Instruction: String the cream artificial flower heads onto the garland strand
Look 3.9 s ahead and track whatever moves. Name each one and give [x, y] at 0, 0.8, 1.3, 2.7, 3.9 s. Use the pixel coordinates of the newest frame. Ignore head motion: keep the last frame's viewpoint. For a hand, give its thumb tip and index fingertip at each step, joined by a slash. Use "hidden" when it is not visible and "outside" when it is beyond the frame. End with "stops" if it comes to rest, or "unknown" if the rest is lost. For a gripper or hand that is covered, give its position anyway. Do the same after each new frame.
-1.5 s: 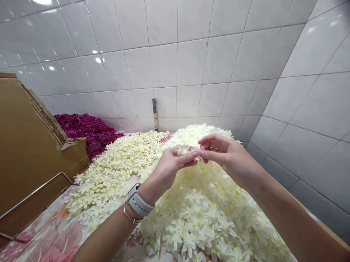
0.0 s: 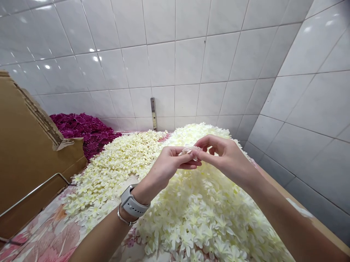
cream artificial flower head: [189, 151] [180, 152] hidden hidden hidden
left hand: [202, 153]/[204, 158] [200, 153]/[199, 159] [191, 148]/[194, 142] [83, 109]/[56, 92] [94, 107]/[92, 104]
right hand: [193, 149]/[195, 153] [198, 146]/[197, 145] [209, 135]/[210, 139] [213, 135]/[212, 140] [215, 135]/[214, 138]

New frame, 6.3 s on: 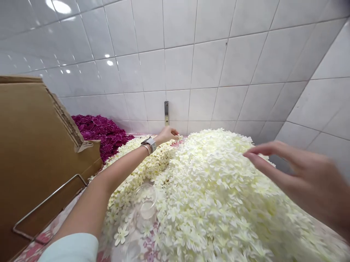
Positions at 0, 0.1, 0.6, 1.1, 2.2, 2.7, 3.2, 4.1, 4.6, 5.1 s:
small stack of cream flower heads: hidden hidden [181, 137] [232, 157] [231, 159] [225, 155] [222, 158] [212, 151] [215, 156] [213, 157]
cream artificial flower head: hidden hidden hidden hidden hidden hidden hidden [245, 146] [233, 156] [232, 160]
left hand: [181, 137]/[180, 135] [181, 140]/[181, 138] [174, 143]/[173, 138] [238, 168]/[230, 155] [244, 169]/[235, 177] [240, 166]/[228, 163] [223, 163]/[225, 165] [220, 157]/[216, 158] [226, 158]/[216, 160] [226, 166]/[213, 160]
right hand: [252, 158]/[252, 159] [225, 143]/[222, 146] [183, 139]/[183, 136] [238, 171]/[226, 157] [245, 167]/[242, 161] [230, 167]/[225, 160] [224, 161]/[219, 157] [240, 148]/[235, 143] [228, 160]/[238, 167] [223, 165]/[227, 174]

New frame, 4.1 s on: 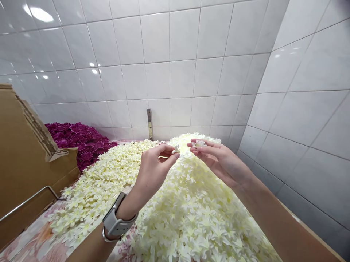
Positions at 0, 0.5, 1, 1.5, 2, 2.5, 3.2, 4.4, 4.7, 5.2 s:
small stack of cream flower heads: [176, 150] [178, 154] [178, 156] [175, 154] [173, 153] [166, 152] [170, 153] [180, 157] [183, 159] [185, 155]
cream artificial flower head: [199, 144] [192, 154] [192, 157] [188, 158] [187, 157] [192, 153] [195, 153] hidden hidden hidden
left hand: [181, 154]/[179, 156] [185, 155]/[179, 157] [187, 162]/[178, 158] [184, 158]/[174, 158] [182, 158]/[172, 159] [173, 156]/[165, 158] [183, 156]/[182, 157] [187, 157]/[183, 162] [191, 163]/[185, 168] [188, 157]/[188, 163]
right hand: [196, 146]/[193, 143] [188, 157]/[197, 162] [185, 161]/[189, 169] [185, 159]/[184, 162] [183, 164]/[194, 165] [189, 155]/[191, 158] [189, 152]/[187, 151] [193, 150]/[194, 150] [185, 164]/[189, 166] [189, 154]/[190, 159]

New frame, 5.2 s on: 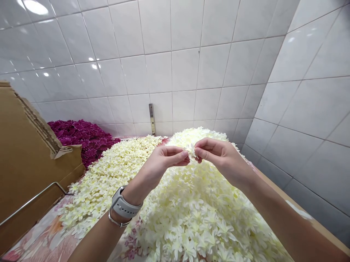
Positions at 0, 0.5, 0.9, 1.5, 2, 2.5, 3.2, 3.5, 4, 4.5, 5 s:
small stack of cream flower heads: [189, 151] [185, 148] [183, 148] [182, 147] [192, 156] [193, 151] [185, 149] [185, 150] [192, 153] [191, 151] [185, 147]
cream artificial flower head: hidden [196, 148] [204, 148] hidden hidden hidden hidden hidden hidden hidden hidden
left hand: [193, 153]/[193, 159] [192, 152]/[189, 156] [190, 150]/[186, 154] [190, 149]/[186, 153] [199, 159]/[195, 164] [194, 153]/[194, 157] [190, 150]/[187, 156] [193, 152]/[189, 157] [198, 157]/[194, 163] [195, 154]/[192, 158] [190, 149]/[186, 154]
right hand: [194, 150]/[195, 155] [193, 149]/[191, 151] [192, 152]/[201, 153] [193, 147]/[195, 141] [194, 160]/[196, 159] [196, 151]/[195, 154] [193, 153]/[200, 157] [200, 143]/[201, 142] [194, 160]/[196, 159] [191, 162]/[191, 154] [193, 153]/[202, 156]

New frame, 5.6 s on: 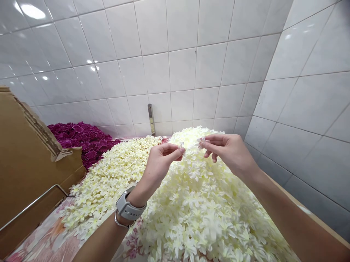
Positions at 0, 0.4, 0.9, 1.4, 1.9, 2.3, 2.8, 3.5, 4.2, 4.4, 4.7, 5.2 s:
small stack of cream flower heads: [183, 148] [185, 151] [186, 151] [185, 148] [184, 148] [185, 151] [189, 152] [189, 149] [189, 148] [188, 148] [183, 147] [173, 143]
cream artificial flower head: hidden hidden hidden hidden hidden hidden hidden [198, 150] [198, 147] [201, 145] [200, 139] [212, 134]
left hand: [188, 149]/[185, 154] [193, 153]/[185, 161] [192, 153]/[188, 159] [189, 149]/[187, 153] [191, 150]/[187, 154] [193, 152]/[188, 158] [194, 153]/[194, 157] [191, 151]/[194, 153] [189, 150]/[191, 151] [188, 149]/[190, 152] [184, 147]/[185, 151] [175, 146]/[174, 149]
right hand: [197, 143]/[200, 146] [205, 142]/[197, 143] [186, 156]/[187, 160] [193, 144]/[197, 158] [196, 142]/[205, 144] [203, 140]/[200, 139] [190, 156]/[190, 157] [195, 151]/[191, 152] [198, 146]/[193, 142] [197, 146]/[195, 145] [196, 145]/[205, 147] [206, 136]/[213, 144]

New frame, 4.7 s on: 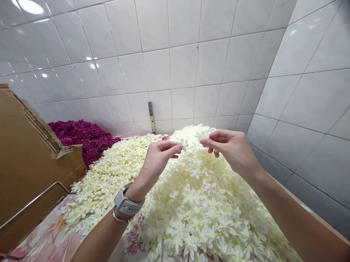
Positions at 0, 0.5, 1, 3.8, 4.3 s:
small stack of cream flower heads: [184, 144] [174, 141] [171, 144] hidden hidden
cream artificial flower head: [201, 137] [214, 132] hidden hidden hidden
left hand: [185, 145]/[186, 149] [175, 143]/[175, 147] [172, 147]/[173, 151] [150, 162]/[149, 158] [152, 164]/[150, 160]
right hand: [197, 143]/[206, 144] [207, 134]/[214, 141] [215, 124]/[210, 137] unknown

